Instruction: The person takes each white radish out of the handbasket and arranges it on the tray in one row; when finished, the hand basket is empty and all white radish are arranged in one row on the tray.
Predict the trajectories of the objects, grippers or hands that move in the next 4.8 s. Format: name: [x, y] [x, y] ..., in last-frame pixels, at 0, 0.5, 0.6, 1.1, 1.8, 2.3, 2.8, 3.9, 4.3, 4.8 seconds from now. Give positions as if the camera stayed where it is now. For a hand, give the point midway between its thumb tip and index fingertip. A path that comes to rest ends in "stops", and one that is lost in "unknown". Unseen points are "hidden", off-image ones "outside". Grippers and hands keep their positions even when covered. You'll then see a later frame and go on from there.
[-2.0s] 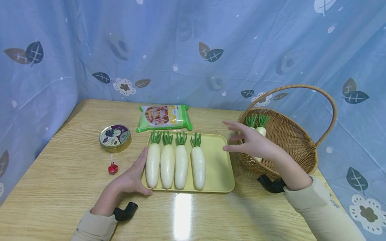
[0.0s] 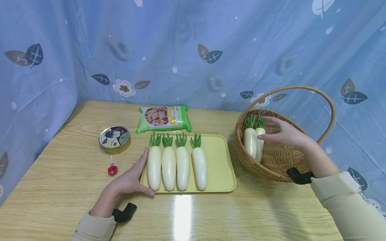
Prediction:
white radish with green leaves: [260, 141] [260, 141] [260, 141] [260, 141] [260, 141] [260, 140] [260, 140] [266, 137] [264, 134] [264, 139]
right hand: [263, 126] [264, 127] [264, 127] [264, 130] [262, 132] [261, 132] [259, 134] [266, 129] [264, 125] [263, 127]

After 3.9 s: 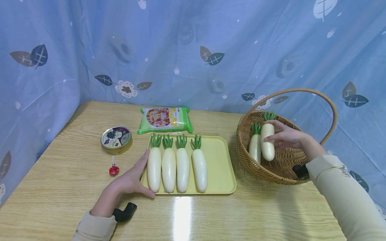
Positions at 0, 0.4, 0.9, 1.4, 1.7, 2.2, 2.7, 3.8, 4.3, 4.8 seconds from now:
white radish with green leaves: [268, 139] [266, 136] [266, 140] [265, 148] [260, 157] [242, 169] [225, 173] [215, 168] [213, 165] [209, 167]
right hand: [268, 131] [265, 127] [265, 129] [263, 136] [258, 144] [238, 155] [222, 161] [212, 157] [211, 155] [206, 157]

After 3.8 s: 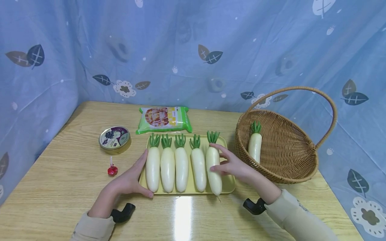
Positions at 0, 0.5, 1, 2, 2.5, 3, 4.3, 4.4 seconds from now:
right hand: [211, 157] [210, 155] [205, 157] [204, 157] [203, 157] [204, 157] [214, 150] [216, 150]

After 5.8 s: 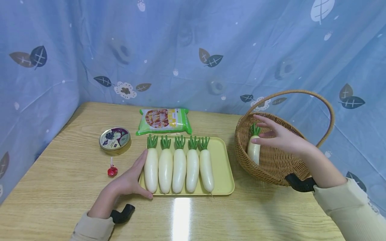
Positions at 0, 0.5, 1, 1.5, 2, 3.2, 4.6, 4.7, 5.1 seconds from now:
white radish with green leaves: [254, 147] [254, 147] [254, 147] [254, 147] [254, 147] [254, 146] [271, 145] [271, 147] [265, 157]
right hand: [256, 126] [257, 123] [255, 125] [256, 130] [254, 138] [252, 141] [272, 132] [272, 135] [265, 143]

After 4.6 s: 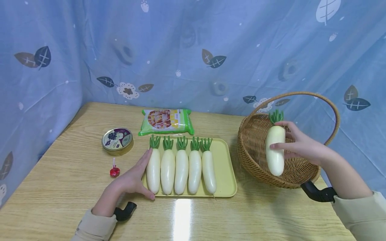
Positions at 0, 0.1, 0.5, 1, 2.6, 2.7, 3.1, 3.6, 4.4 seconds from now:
white radish with green leaves: [275, 147] [275, 150] [269, 160] [251, 169] [224, 173] [224, 172] [222, 170] [221, 169] hidden
right hand: [276, 135] [276, 137] [268, 146] [247, 156] [220, 162] [220, 161] stops

